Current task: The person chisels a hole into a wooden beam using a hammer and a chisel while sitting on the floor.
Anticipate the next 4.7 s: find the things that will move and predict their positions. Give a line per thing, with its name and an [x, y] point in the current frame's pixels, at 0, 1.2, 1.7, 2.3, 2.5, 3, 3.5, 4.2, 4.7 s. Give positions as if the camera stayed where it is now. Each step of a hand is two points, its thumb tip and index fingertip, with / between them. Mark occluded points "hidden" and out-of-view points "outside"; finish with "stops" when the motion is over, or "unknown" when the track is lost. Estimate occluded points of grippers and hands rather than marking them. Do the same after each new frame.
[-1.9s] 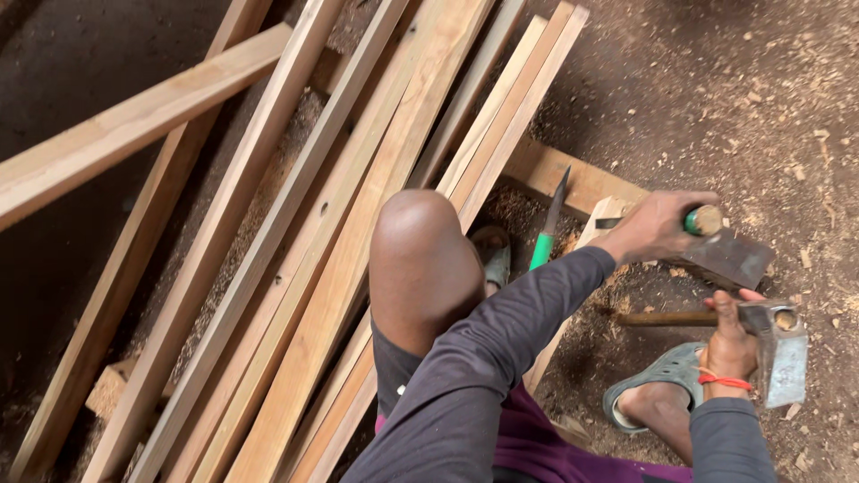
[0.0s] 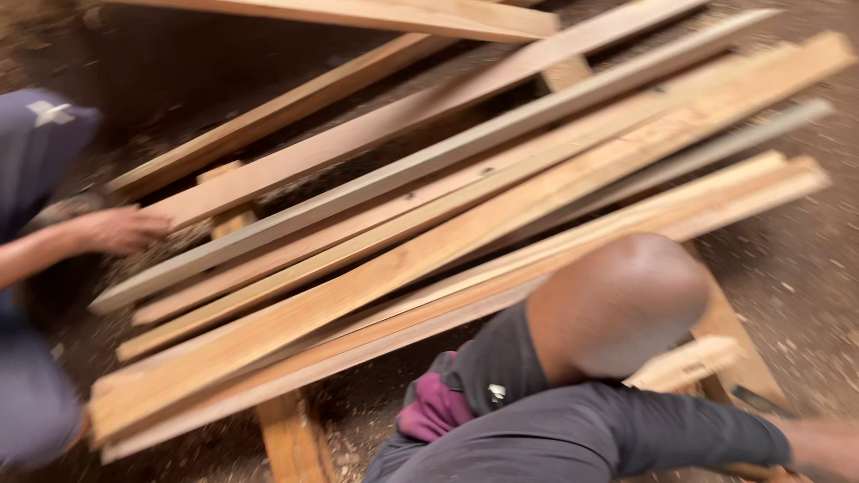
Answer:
chisel with green-banded wooden handle: hidden outside outside [854, 379] [858, 393] [851, 402] [843, 400] [850, 406] [851, 431]
left hand: outside outside outside outside outside [854, 434]/outside [838, 431]/outside [849, 434]/outside [843, 455]/outside
right hand: [807, 409]/[796, 406] outside outside outside outside outside outside outside [824, 481]/outside

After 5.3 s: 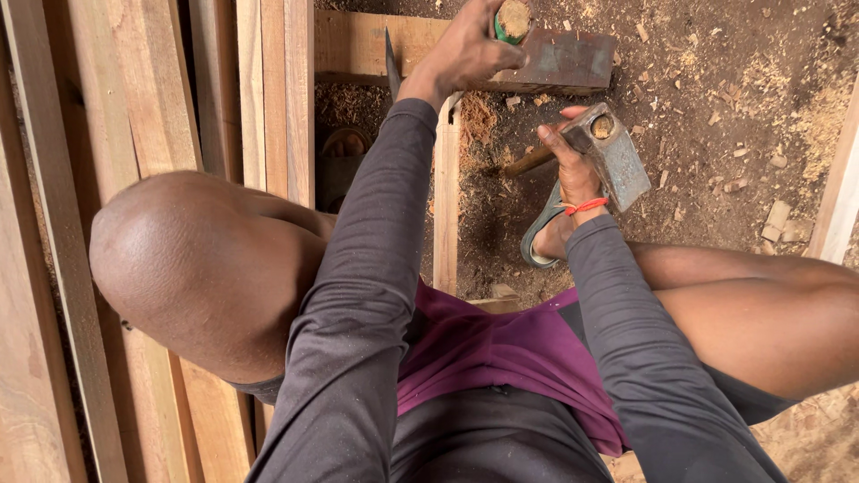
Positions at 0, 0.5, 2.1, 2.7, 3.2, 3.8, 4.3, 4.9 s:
chisel with green-banded wooden handle: [509, 24] [516, 55] [504, 69] hidden hidden hidden [479, 91] [538, 39]
steel adze hammer with wooden handle: [597, 145] [599, 143] [652, 104] [593, 97] [600, 103] [588, 99] [575, 112] [608, 130]
left hand: [520, 58]/outside [528, 85]/[533, 25] [514, 78]/[506, 76] [517, 98]/[513, 63] [498, 87]/[504, 44] [467, 84]/[467, 55] [509, 111]/[505, 82] [585, 61]/[563, 45]
right hand: [541, 133]/[568, 112] [542, 129]/[569, 108] [535, 75]/[556, 80] [500, 111]/[514, 96] [518, 93]/[550, 45] [504, 115]/[553, 12] [508, 116]/[533, 65] [564, 106]/[585, 75]

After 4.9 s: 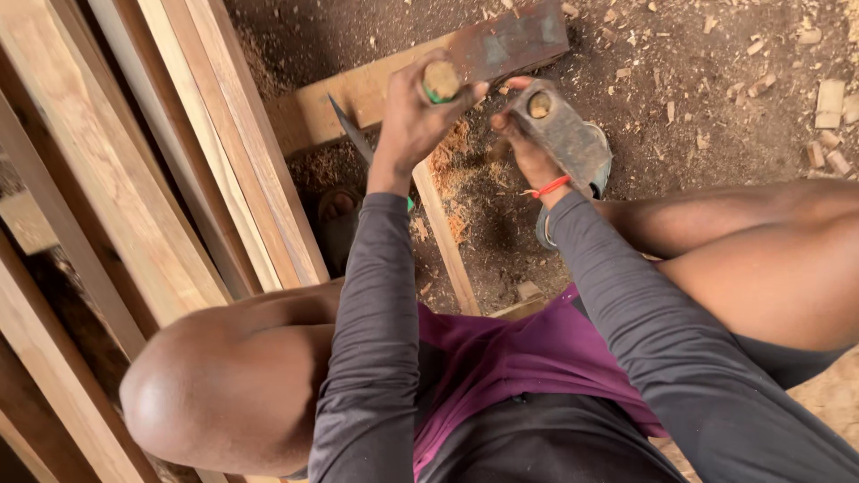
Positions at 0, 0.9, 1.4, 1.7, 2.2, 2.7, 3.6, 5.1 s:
chisel with green-banded wooden handle: [439, 83] [447, 98] [433, 109] [425, 115] [413, 124] [432, 95] [429, 96] [399, 73]
steel adze hammer with wooden handle: [553, 127] [554, 125] [519, 99] [486, 125] [506, 138] [540, 131] [529, 127] [551, 110]
left hand: [487, 86]/[466, 78] [482, 101]/[469, 72] [445, 112]/[436, 82] [445, 138]/[418, 94] [450, 139]/[436, 130] [467, 96]/[451, 94] [466, 101]/[447, 87] [421, 76]/[399, 56]
right hand: [497, 123]/[515, 83] [497, 126]/[510, 74] [419, 150]/[446, 67] [415, 156]/[428, 78] [442, 177]/[451, 95] [483, 140]/[488, 93] [476, 141]/[482, 93] [510, 112]/[511, 74]

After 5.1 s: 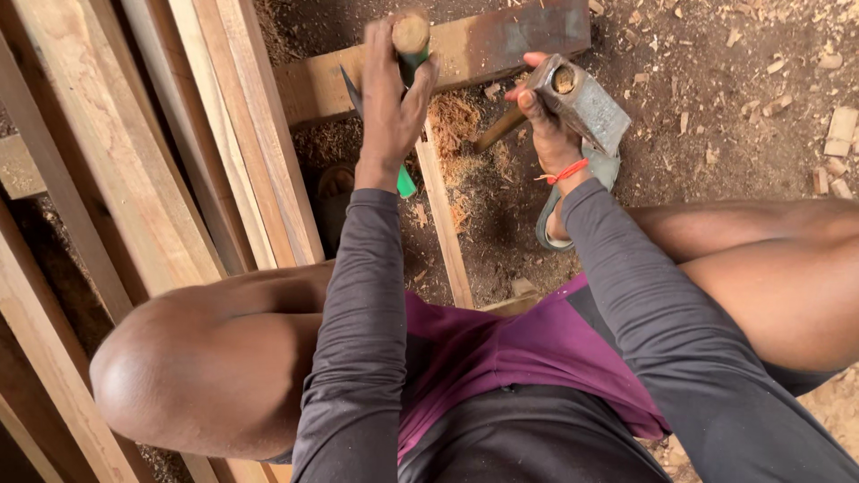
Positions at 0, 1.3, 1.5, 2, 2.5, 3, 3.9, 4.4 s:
chisel with green-banded wooden handle: [412, 48] [389, 83] [389, 81] [392, 88] [397, 83] [406, 98] [405, 93] hidden
steel adze hammer with wooden handle: [566, 102] [571, 96] [571, 96] [569, 96] [571, 94] [572, 93] [557, 97] [478, 78]
left hand: [435, 53]/[414, 29] [423, 66]/[408, 71] [424, 66]/[408, 71] [425, 71]/[412, 76] [430, 68]/[418, 71] [440, 80]/[422, 88] [436, 81]/[424, 84] [428, 100]/[377, 65]
right hand: [525, 100]/[529, 60] [518, 102]/[526, 59] [518, 102]/[524, 61] [515, 102]/[512, 92] [516, 100]/[511, 94] [511, 102]/[509, 86] [475, 116]/[480, 103] [389, 123]/[429, 42]

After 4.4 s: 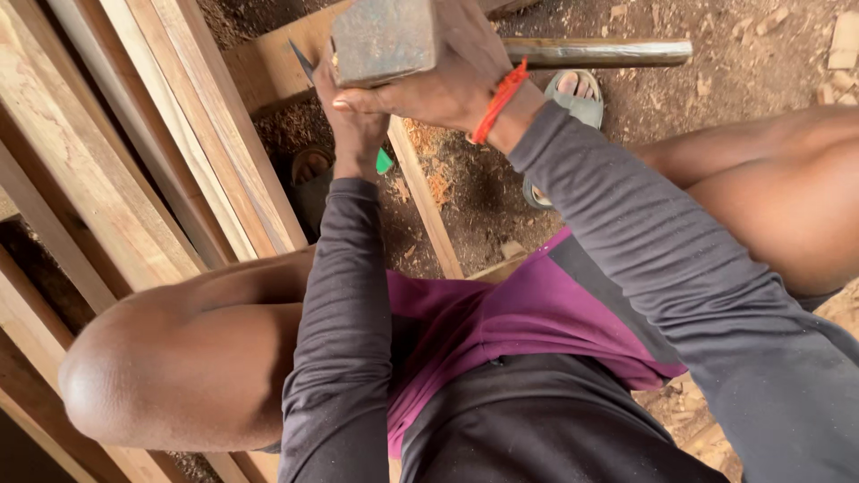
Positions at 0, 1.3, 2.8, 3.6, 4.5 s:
chisel with green-banded wooden handle: hidden hidden [322, 51] hidden [378, 99]
steel adze hammer with wooden handle: [423, 46] [452, 82] [519, 39] [395, 44] [463, 53]
left hand: [391, 78]/[332, 48] [424, 105]/[382, 77] [357, 20]/[342, 37] [371, 58]/[347, 39] [401, 93]/[380, 75]
right hand: [332, 110]/[362, 12] [387, 140]/[378, 47] [452, 62]/[456, 25] [311, 121]/[325, 20] [383, 118]/[381, 27]

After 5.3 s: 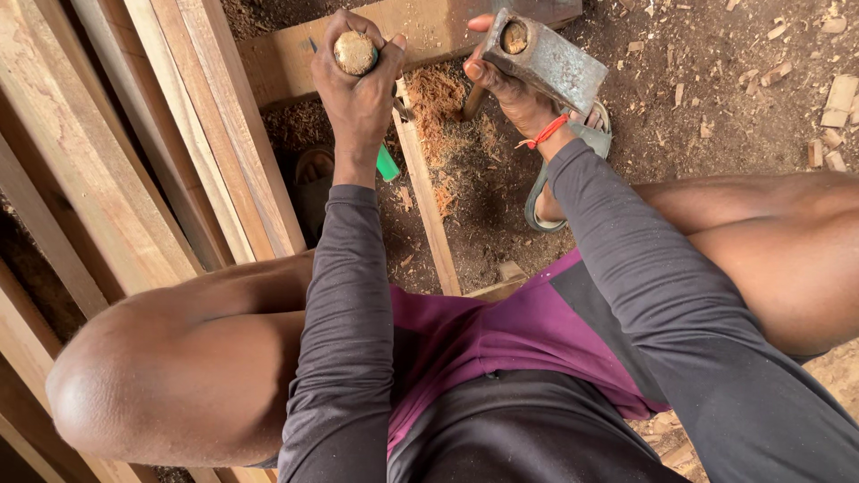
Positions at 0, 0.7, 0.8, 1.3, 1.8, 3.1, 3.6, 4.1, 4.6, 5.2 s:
chisel with green-banded wooden handle: [360, 58] hidden hidden hidden hidden [385, 117] [370, 96] [413, 75] [371, 63] [372, 64]
steel adze hammer with wooden handle: [534, 59] [445, 72] [460, 56] [435, 73] [455, 68] [449, 65] [511, 71] [574, 78] [565, 66] [565, 67]
left hand: [395, 40]/[380, 47] [420, 108]/[397, 91] [422, 104]/[390, 92] [411, 97]/[397, 100] [434, 99]/[414, 74] [383, 99]/[372, 81] [399, 92]/[380, 81] [442, 74]/[427, 69] [409, 46]/[390, 61] [412, 50]/[394, 63]
right hand: [470, 74]/[478, 25] [361, 127]/[385, 43] [367, 125]/[397, 51] [366, 135]/[389, 72] [370, 124]/[385, 34] [414, 60]/[421, 33] unknown

